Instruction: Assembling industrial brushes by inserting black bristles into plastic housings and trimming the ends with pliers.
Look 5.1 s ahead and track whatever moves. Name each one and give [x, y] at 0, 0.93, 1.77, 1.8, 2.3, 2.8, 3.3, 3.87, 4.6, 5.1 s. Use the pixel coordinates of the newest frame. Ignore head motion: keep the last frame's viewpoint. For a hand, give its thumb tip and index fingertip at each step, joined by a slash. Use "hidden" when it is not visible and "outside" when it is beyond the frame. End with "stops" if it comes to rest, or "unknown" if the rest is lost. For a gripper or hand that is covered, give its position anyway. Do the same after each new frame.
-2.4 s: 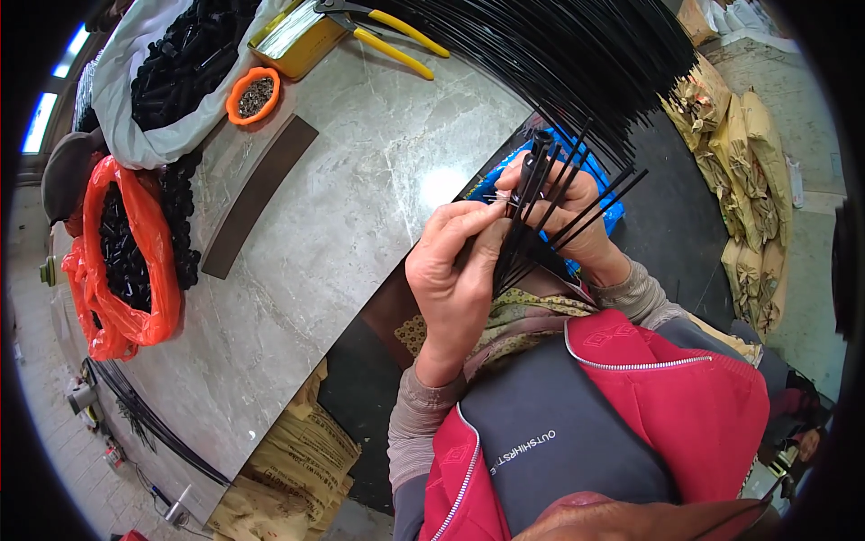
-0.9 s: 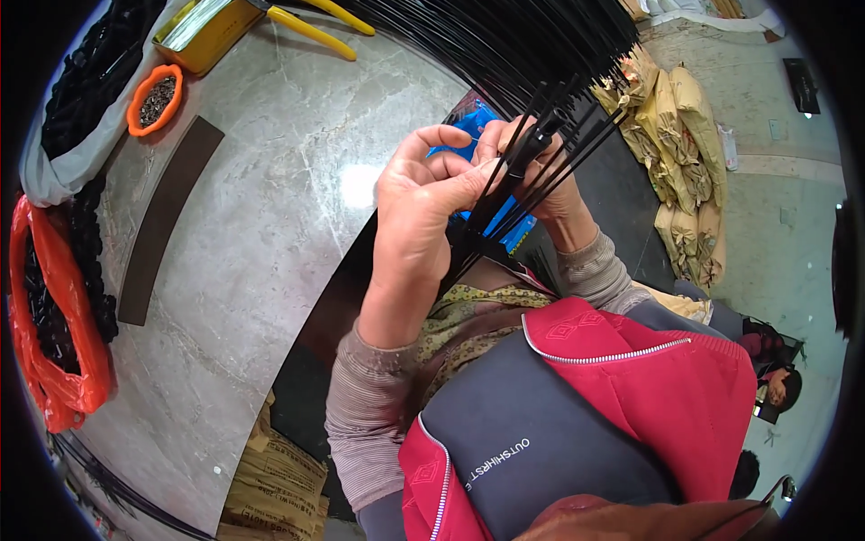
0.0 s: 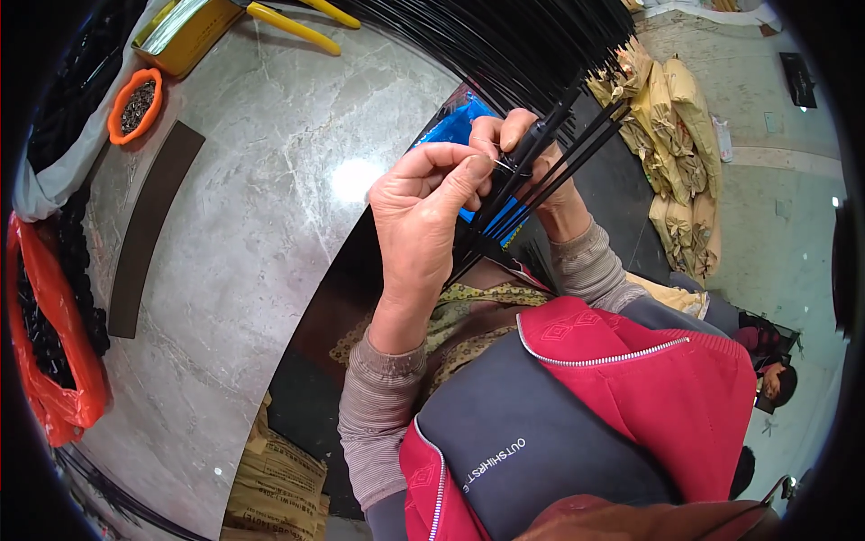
black rod assembly with wired plastic hub: [511, 168] [509, 164] [509, 162] [508, 162] [507, 157] [503, 161] [498, 168] [506, 183] [505, 190] [497, 183]
left hand: [481, 160]/[479, 156] [504, 199]/[496, 185] [496, 188]/[466, 162] [495, 186]/[465, 160] [484, 165]/[470, 134] [481, 165]/[477, 144] [479, 175]/[475, 167] [499, 207]/[489, 193] [497, 218]/[492, 208] [484, 207]/[477, 194]
right hand: [539, 143]/[507, 144] [527, 152]/[504, 147] [531, 156]/[507, 144] [528, 157]/[507, 144] [533, 136]/[499, 135] [510, 158]/[492, 135] [501, 158]/[483, 148] [520, 174]/[502, 154] [521, 197]/[495, 172] [510, 182]/[487, 160]

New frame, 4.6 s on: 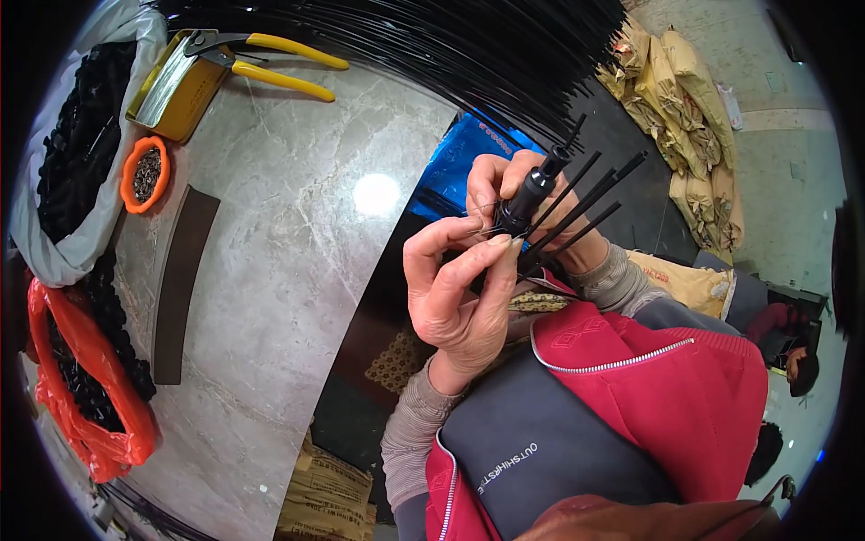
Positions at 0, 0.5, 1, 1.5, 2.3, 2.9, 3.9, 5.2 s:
black rod assembly with wired plastic hub: [514, 219] [505, 213] [487, 215] [491, 212] [465, 223] [440, 228] [508, 232] [525, 235]
left hand: [510, 245]/[503, 241] [496, 237]/[487, 229] [470, 237]/[464, 228] [479, 234]/[467, 226] [452, 247]/[441, 239] [427, 254]/[414, 245] [497, 257]/[486, 241] [519, 261]/[475, 235]
right hand: [530, 225]/[503, 203] [518, 211]/[494, 192] [499, 209]/[466, 191] [490, 232]/[467, 182] [471, 247]/[445, 189] [447, 255]/[413, 203] [521, 230]/[494, 194] [561, 242]/[542, 200]

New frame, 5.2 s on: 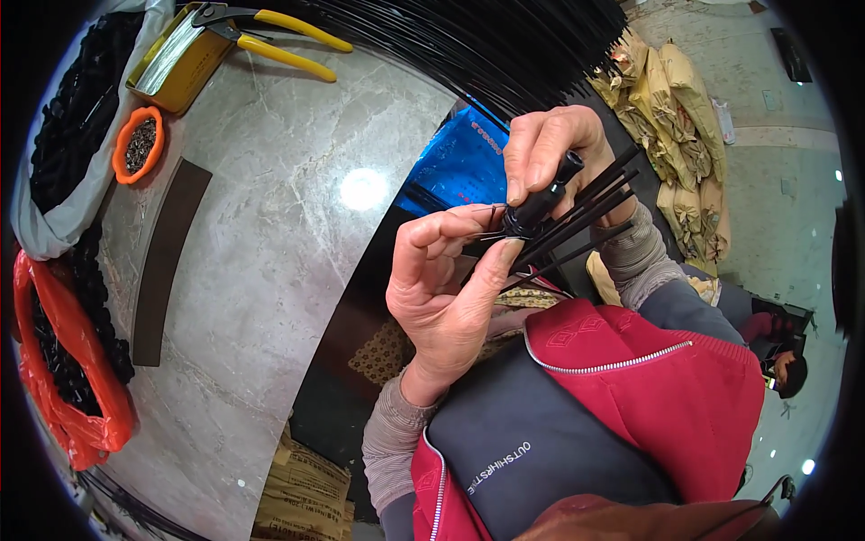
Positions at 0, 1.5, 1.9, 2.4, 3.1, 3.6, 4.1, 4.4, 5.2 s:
black rod assembly with wired plastic hub: [520, 222] [436, 226] [328, 302] [300, 374] [302, 384] [293, 385] [293, 391] [290, 408] [283, 402]
left hand: [512, 249]/[469, 219] [433, 252]/[416, 205] [331, 323]/[295, 287] [303, 393]/[254, 366] [313, 398]/[263, 372] [309, 391]/[262, 367] [298, 405]/[254, 387] [289, 418]/[251, 406] [290, 421]/[247, 401]
right hand: [557, 229]/[538, 187] [459, 189]/[401, 164] [381, 291]/[345, 261] [325, 358]/[302, 341] [321, 382]/[289, 360] [315, 383]/[288, 362] [319, 383]/[275, 342] [320, 403]/[259, 356] [286, 385]/[235, 344]

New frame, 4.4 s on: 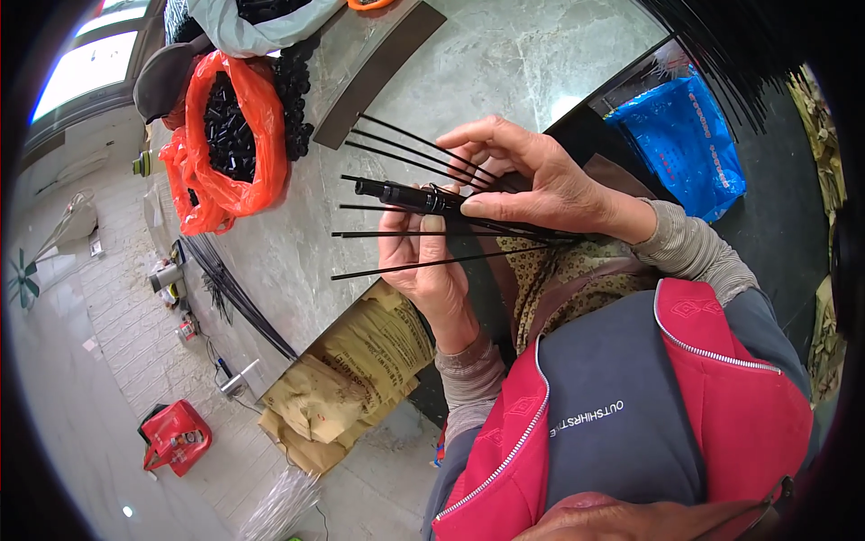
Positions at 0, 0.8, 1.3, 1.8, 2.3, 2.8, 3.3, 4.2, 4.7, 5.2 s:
black rod assembly with wired plastic hub: [445, 204] [441, 199] [460, 180] [457, 177] [442, 185] [439, 185] [435, 193] stops
left hand: [438, 216]/[410, 193] [437, 216]/[409, 188] [450, 197]/[424, 163] [452, 197]/[428, 165] [443, 205]/[414, 183] [437, 203]/[408, 181] [434, 212]/[406, 185] [444, 214]/[413, 182] [440, 209]/[413, 182] [440, 208]/[411, 177]
right hand: [474, 208]/[445, 146] [458, 167]/[434, 117] [485, 174]/[454, 136] [485, 183]/[463, 144] [473, 205]/[462, 160] [465, 197]/[468, 184] [460, 212]/[455, 187] [460, 198]/[463, 187] [462, 207]/[463, 181] [462, 205]/[461, 186]

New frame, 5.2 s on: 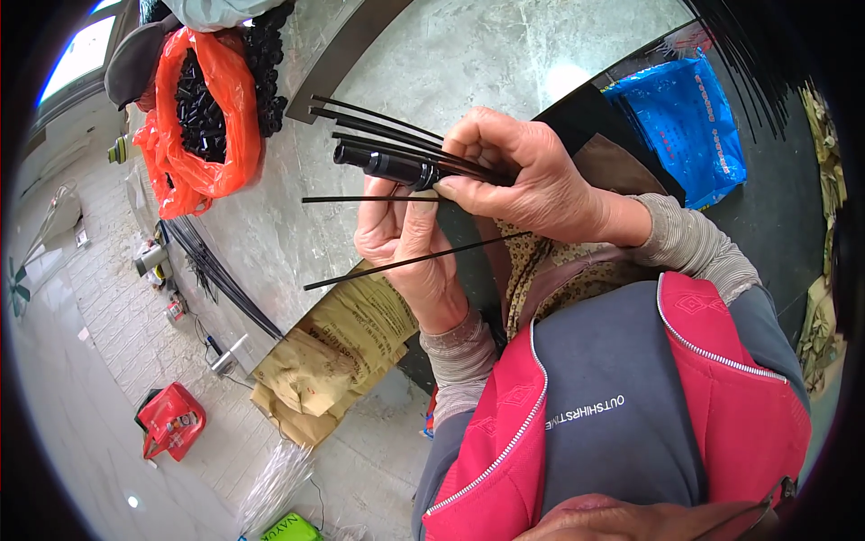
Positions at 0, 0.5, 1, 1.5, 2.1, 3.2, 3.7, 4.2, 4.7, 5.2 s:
black rod assembly with wired plastic hub: [426, 174] [423, 180] [425, 179] [423, 187] [432, 180] [532, 186] [537, 193] [527, 163] [505, 184] [493, 186]
left hand: [425, 193]/[392, 157] [422, 193]/[393, 160] [423, 194]/[395, 159] [425, 202]/[402, 164] [430, 194]/[403, 160] [517, 180]/[511, 66] [523, 157]/[516, 58] [460, 152]/[450, 111] [506, 205]/[436, 147] [490, 200]/[454, 156]
right hand: [451, 190]/[450, 169] [452, 194]/[453, 174] [452, 190]/[453, 166] [447, 196]/[453, 183] [455, 197]/[451, 177] [585, 166]/[517, 112] [570, 217]/[512, 172] [555, 197]/[526, 154] [534, 200]/[510, 160] [543, 217]/[467, 162]

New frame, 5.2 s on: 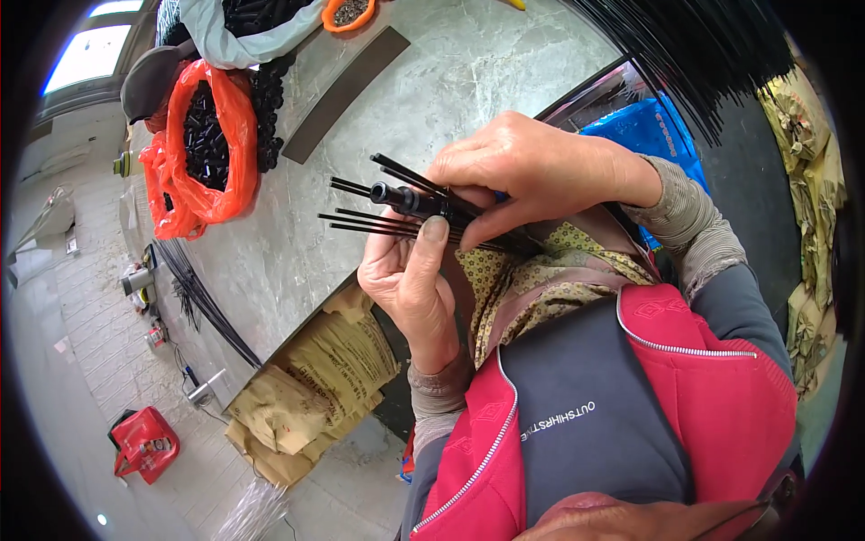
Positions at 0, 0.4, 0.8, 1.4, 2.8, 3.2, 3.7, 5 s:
black rod assembly with wired plastic hub: [442, 208] [432, 216] [411, 211] [383, 207] [388, 235] [389, 229] stops
left hand: [440, 220]/[413, 187] [420, 229]/[397, 202] [400, 221]/[381, 196] [372, 221]/[367, 201] [404, 273]/[368, 218] [399, 246]/[364, 219] [383, 235]/[367, 207] [384, 232]/[369, 200]
right hand: [483, 233]/[420, 189] [466, 166]/[459, 158] [441, 215]/[433, 202] [403, 213]/[407, 204] [413, 243]/[409, 230] [408, 237]/[407, 224] [404, 230]/[404, 215] [401, 228]/[414, 213]

